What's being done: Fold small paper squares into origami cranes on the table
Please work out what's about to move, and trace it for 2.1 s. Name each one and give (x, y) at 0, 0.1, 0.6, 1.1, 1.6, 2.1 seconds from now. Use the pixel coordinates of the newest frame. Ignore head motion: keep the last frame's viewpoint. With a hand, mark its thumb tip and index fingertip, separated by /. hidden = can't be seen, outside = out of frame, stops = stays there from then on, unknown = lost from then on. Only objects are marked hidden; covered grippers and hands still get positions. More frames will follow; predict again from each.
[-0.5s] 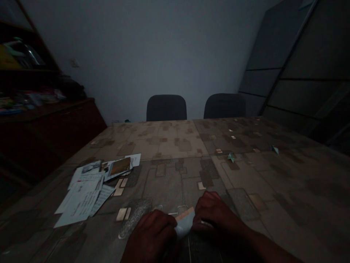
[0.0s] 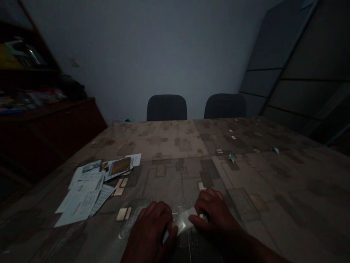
left hand: (174, 224)/(171, 232) (174, 224)/(171, 232) (168, 227)/(169, 231) (172, 227)/(179, 220) (180, 231)/(179, 237) (182, 233)/(180, 234)
right hand: (193, 218)/(199, 218) (194, 218)/(199, 218) (193, 217)/(198, 216) (195, 216)/(199, 216) (194, 216)/(198, 216) (193, 227)/(194, 232)

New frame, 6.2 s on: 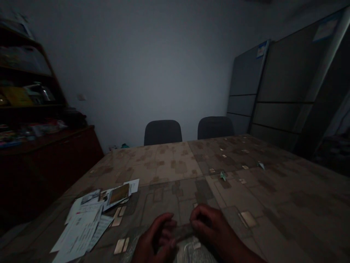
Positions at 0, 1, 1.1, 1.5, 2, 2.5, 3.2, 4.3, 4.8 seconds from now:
small pale paper square: (184, 233) (187, 214) (187, 215) (186, 215) (187, 223) (190, 221) (191, 221) (190, 215) (189, 216)
left hand: (176, 234)/(172, 218) (182, 216)/(175, 207) (184, 220)/(176, 205) (182, 222)/(181, 229) (184, 219)/(180, 227) (183, 215)/(184, 222) (181, 213)/(180, 221) (183, 216)/(181, 223) (183, 216)/(180, 223)
right hand: (194, 225)/(193, 228) (199, 218)/(200, 214) (200, 218)/(200, 212) (200, 223)/(196, 209) (199, 235)/(193, 215) (197, 217)/(197, 204) (198, 215)/(197, 205) (198, 215)/(198, 209) (197, 215)/(198, 213)

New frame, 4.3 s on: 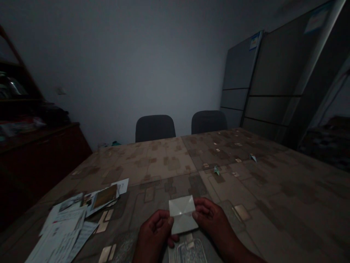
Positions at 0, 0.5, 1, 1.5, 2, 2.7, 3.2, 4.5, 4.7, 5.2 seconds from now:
left hand: (175, 216)/(173, 222) (175, 216)/(172, 223) (179, 221)/(179, 234) (179, 222)/(179, 234) (178, 219)/(178, 230) (177, 219)/(177, 230) (176, 216)/(175, 230) (173, 225)/(172, 225) (174, 226)/(174, 228) (176, 223)/(167, 230)
right hand: (192, 214)/(191, 206) (191, 214)/(191, 211) (190, 215)/(186, 218) (192, 213)/(185, 206) (193, 210)/(189, 206) (192, 209)/(195, 217) (195, 205)/(197, 220) (192, 228)/(191, 220) (193, 226)/(193, 224) (190, 223)/(196, 224)

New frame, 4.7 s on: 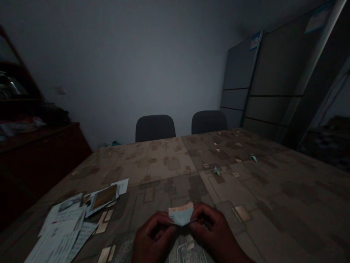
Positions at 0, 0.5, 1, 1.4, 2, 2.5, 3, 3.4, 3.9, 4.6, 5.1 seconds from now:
small pale paper square: (181, 215) (181, 218) (181, 218) (180, 222) (182, 224) (182, 221) (181, 220) (186, 224) (187, 221) (187, 221) (183, 220)
left hand: (174, 226)/(174, 229) (177, 223)/(167, 231) (178, 223)/(168, 215) (180, 225)/(172, 215) (182, 225)/(176, 236) (181, 223)/(174, 235) (179, 222)/(177, 227) (177, 223)/(176, 228) (181, 231)/(175, 220) (175, 224)/(173, 232) (174, 225)/(169, 230)
right hand: (193, 226)/(193, 225) (190, 224)/(196, 225) (190, 224)/(195, 225) (190, 232)/(190, 212) (194, 211)/(198, 220) (192, 223)/(199, 228) (191, 222)/(193, 226) (190, 226)/(191, 225) (193, 222)/(189, 209) (196, 232)/(188, 199) (193, 223)/(195, 220)

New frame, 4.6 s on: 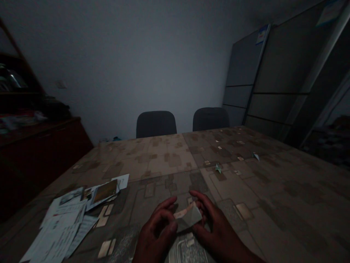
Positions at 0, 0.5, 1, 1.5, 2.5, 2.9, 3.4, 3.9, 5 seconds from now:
small pale paper square: (188, 217) (184, 217) (183, 221) (183, 231) (185, 239) (191, 214) (185, 221) (183, 220) (187, 213)
left hand: (175, 220)/(173, 228) (174, 221)/(169, 226) (179, 228)/(178, 217) (180, 228)/(182, 235) (177, 235)/(183, 243) (174, 217)/(175, 228) (181, 227)/(176, 228) (178, 226)/(173, 228) (177, 217)/(174, 213)
right hand: (196, 229)/(188, 196) (194, 220)/(196, 217) (191, 233)/(185, 212) (189, 229)/(186, 230) (189, 237)/(193, 242) (198, 209)/(200, 220) (190, 225)/(191, 227) (188, 229)/(190, 230) (194, 210)/(196, 215)

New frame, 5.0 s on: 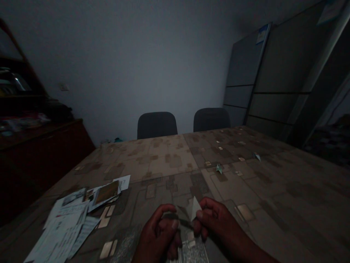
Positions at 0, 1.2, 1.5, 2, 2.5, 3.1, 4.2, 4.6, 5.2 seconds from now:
left hand: (178, 218)/(175, 215) (179, 216)/(170, 224) (179, 215)/(168, 214) (179, 214)/(173, 214) (178, 214)/(173, 213) (180, 217)/(175, 216) (180, 218)/(176, 212) (179, 217)/(175, 219) (177, 214)/(173, 217)
right hand: (195, 211)/(197, 217) (194, 214)/(200, 215) (193, 213)/(198, 213) (193, 212)/(198, 208) (193, 210)/(199, 208) (190, 215)/(192, 215) (189, 217)/(189, 214) (190, 216)/(193, 220) (192, 215)/(194, 217)

